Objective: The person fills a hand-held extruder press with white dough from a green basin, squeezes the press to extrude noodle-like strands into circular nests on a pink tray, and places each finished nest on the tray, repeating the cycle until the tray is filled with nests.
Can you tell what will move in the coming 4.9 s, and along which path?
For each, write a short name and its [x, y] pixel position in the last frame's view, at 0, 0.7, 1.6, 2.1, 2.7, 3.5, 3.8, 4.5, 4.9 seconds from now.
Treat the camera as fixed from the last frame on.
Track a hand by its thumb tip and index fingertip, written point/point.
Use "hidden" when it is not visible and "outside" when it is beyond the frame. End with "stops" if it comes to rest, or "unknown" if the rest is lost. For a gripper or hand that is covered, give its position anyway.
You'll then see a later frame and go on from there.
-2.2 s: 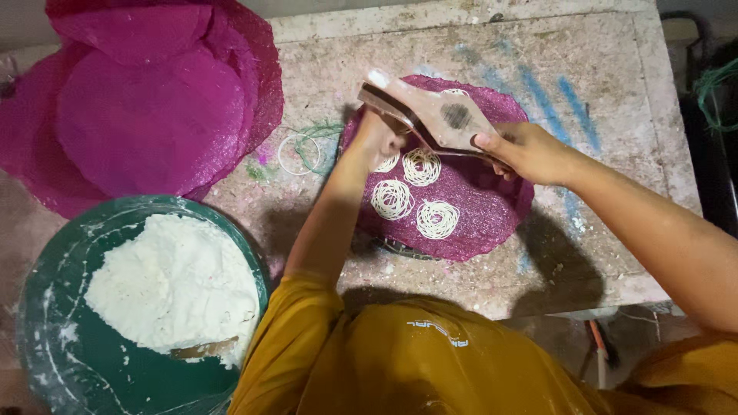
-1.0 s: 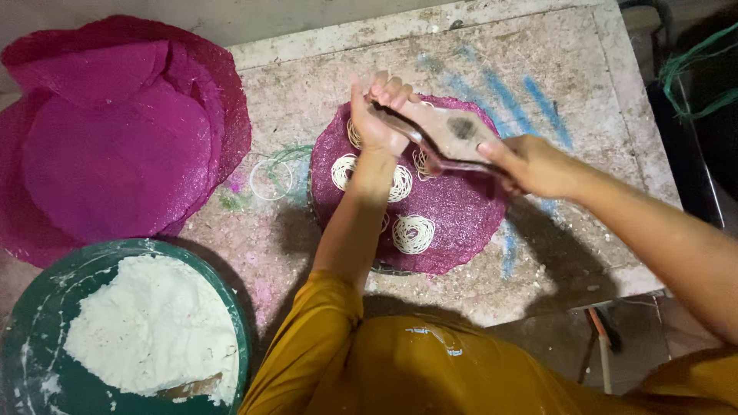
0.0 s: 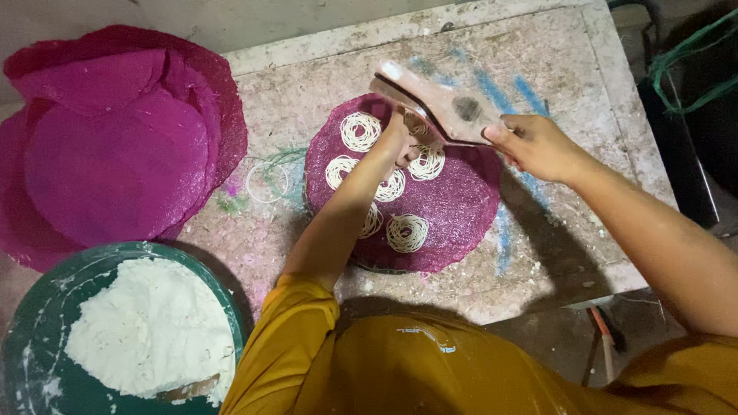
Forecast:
wooden hand extruder press: [458, 115] [466, 179] [464, 162] [465, 150] [487, 229] outside [221, 391] [199, 345] [201, 348]
left hand: [398, 101]/[424, 118] [359, 112]/[395, 130] [368, 117]/[389, 134] [406, 135]/[425, 151] [426, 247]/[430, 209] outside outside [221, 387]/[227, 373] [222, 390]/[226, 378]
right hand: [488, 130]/[507, 155] [499, 188]/[510, 224] [491, 177]/[503, 186] [495, 167]/[507, 172] [496, 265]/[500, 259] outside/[358, 379] [251, 292]/[240, 301] [195, 384]/outside [197, 402]/outside

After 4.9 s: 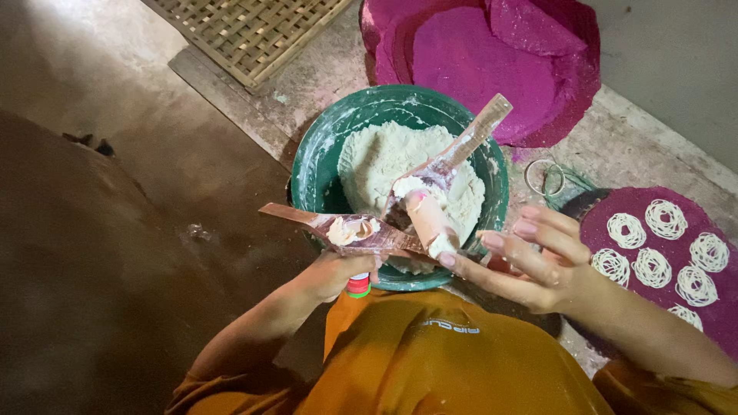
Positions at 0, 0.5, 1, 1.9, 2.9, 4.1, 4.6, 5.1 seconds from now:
wooden hand extruder press: [392, 221] [391, 223] [381, 223] [346, 210] [325, 209] [339, 187] [387, 197] [366, 167]
flat wooden spatula: [394, 237] [394, 237] [394, 237] [394, 237] [394, 237] [455, 246] [417, 202] [380, 172]
left hand: [373, 261]/[380, 257] [375, 263]/[377, 255] [371, 263]/[375, 254] [349, 252]/[351, 233] [339, 243]/[334, 221] [347, 197]/[326, 163] [408, 208]/[405, 186] [375, 177]/[357, 143]
right hand: [458, 251]/[446, 271] [487, 269]/[465, 247] [436, 255]/[431, 246] [498, 248]/[495, 241] [525, 249]/[519, 217] [491, 256]/[458, 247] [445, 215]/[436, 206] [439, 207]/[415, 176]

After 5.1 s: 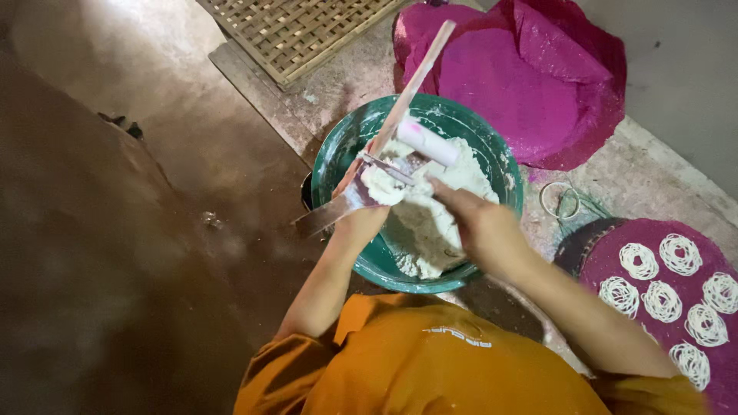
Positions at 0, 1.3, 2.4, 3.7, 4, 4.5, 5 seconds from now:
wooden hand extruder press: [384, 171] [387, 188] [370, 167] [642, 326] [677, 364] outside [659, 385]
round tray lined with dark pink mesh: [663, 309] [663, 309] [663, 309] [663, 309] [662, 313] [591, 297] [641, 296]
flat wooden spatula: [398, 174] [410, 207] [414, 178] [385, 242] stops
left hand: [391, 181]/[377, 147] [398, 212]/[390, 166] [385, 184]/[351, 135] [618, 342]/[653, 310] [627, 329]/[653, 279] [511, 247]/[524, 217] [670, 245]/[724, 273]
right hand: [451, 216]/[431, 183] [475, 208]/[458, 203] [439, 204]/[427, 175] outside outside/[641, 382] outside outside/[630, 412]

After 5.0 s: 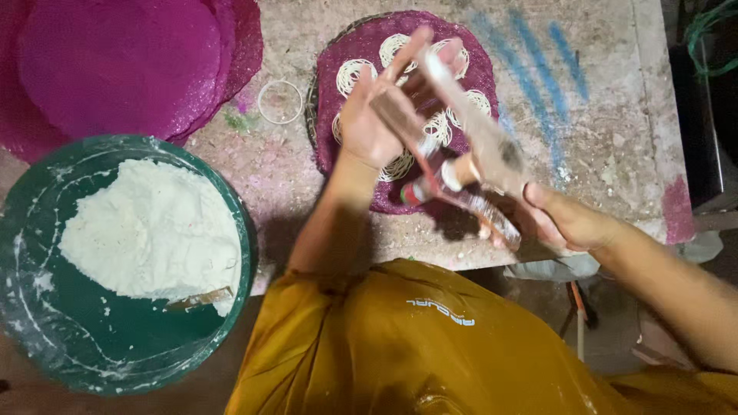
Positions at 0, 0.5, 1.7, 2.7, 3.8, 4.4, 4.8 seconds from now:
wooden hand extruder press: [473, 164] [474, 146] [486, 137] [598, 146] [601, 167] [606, 188] [468, 145]
bright pink round mesh sheet: [119, 63] [119, 63] [119, 63] [120, 51] [249, 20] [405, 94] [409, 107]
left hand: [355, 72]/[419, 43] [377, 81]/[385, 75] [413, 119]/[418, 121] [205, 77]/[197, 56] [313, 12]/[316, 31] [393, 175]/[412, 154] [354, 94]/[397, 65]
right hand: [536, 190]/[480, 196] [510, 167]/[508, 206] [518, 161]/[512, 190] [613, 205]/[560, 164] [602, 230]/[566, 180] [606, 251]/[580, 194] [511, 178]/[480, 184]

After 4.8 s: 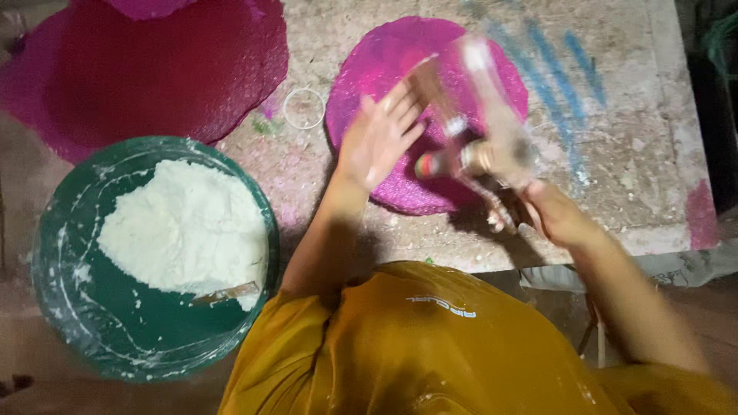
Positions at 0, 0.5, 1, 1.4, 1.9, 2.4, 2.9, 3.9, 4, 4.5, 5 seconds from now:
wooden hand extruder press: [484, 150] [413, 141] [414, 136] [415, 118] [424, 103] [477, 87] [470, 100] [398, 130] [407, 133] [410, 111] [418, 100]
left hand: [376, 98]/[416, 72] [299, 89]/[326, 95] [299, 88]/[327, 93] [313, 67]/[347, 75] [371, 148]/[375, 129] [408, 177]/[405, 145] [248, 202]/[232, 151] [274, 90]/[309, 103] [283, 97]/[316, 109] [329, 96]/[374, 96] [319, 97]/[331, 91]
right hand: [528, 182]/[496, 188] [444, 156]/[461, 181] [442, 147]/[459, 175] [444, 131]/[455, 142] [449, 120]/[459, 134] [519, 109]/[477, 126] [514, 119]/[484, 149] [428, 137]/[445, 155] [435, 138]/[455, 159] [439, 123]/[447, 125] [447, 109]/[452, 135]

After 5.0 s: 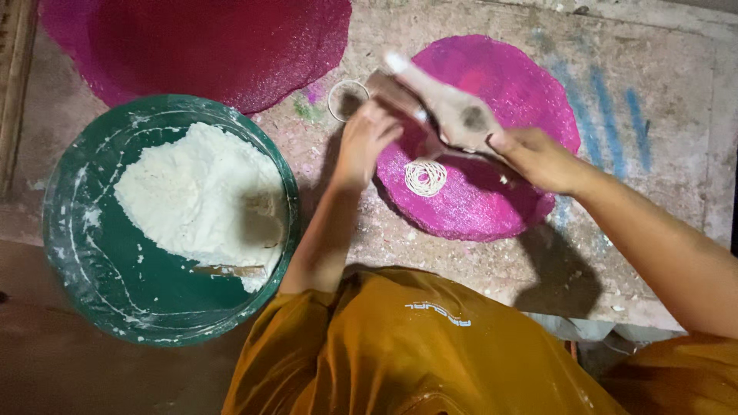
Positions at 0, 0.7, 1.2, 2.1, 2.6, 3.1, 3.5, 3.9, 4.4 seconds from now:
wooden hand extruder press: [464, 121] [430, 94] [432, 82] [393, 90] [288, 366] [218, 248] [141, 220] [137, 217] [136, 252]
flat wooden spatula: [228, 270] [228, 270] [228, 270] [228, 270] [228, 270] [228, 270] [228, 270] [228, 270] [244, 237]
left hand: [365, 93]/[376, 89] [312, 50]/[344, 69] [326, 42]/[356, 43] [392, 134]/[369, 93] [282, 399]/[295, 395] [208, 291]/[218, 273] [174, 229]/[153, 219] [159, 216]/[104, 209] [156, 240]/[103, 241]
right hand: [492, 138]/[488, 163] [452, 104]/[475, 121] [460, 94]/[475, 107] [432, 144]/[454, 116] [347, 340]/[356, 294] [247, 159]/[218, 169] [186, 221]/[134, 190] [175, 232]/[118, 234] [285, 236]/[282, 228]

